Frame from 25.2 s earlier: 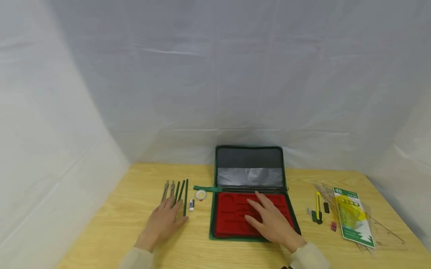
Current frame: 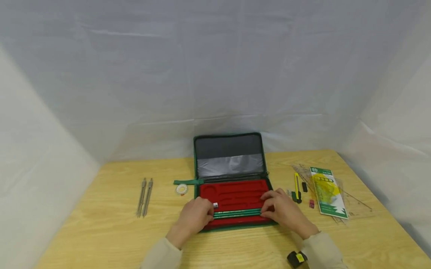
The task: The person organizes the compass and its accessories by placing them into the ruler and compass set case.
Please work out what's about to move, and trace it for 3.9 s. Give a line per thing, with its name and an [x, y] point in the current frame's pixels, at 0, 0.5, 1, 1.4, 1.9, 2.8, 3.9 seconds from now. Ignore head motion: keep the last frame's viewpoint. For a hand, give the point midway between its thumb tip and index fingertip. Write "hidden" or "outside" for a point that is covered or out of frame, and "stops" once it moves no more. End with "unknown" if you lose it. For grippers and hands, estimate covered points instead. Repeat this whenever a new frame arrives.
silver metal compass: [147, 197] [147, 197] [147, 197] [147, 197] [147, 197] [147, 197] [150, 188]
left hand: [206, 215] [203, 202] [184, 192] [167, 195] [150, 198] [142, 204] [145, 196]
right hand: [254, 212] [250, 203] [244, 193] [235, 193] [226, 195] [223, 197] [229, 197]

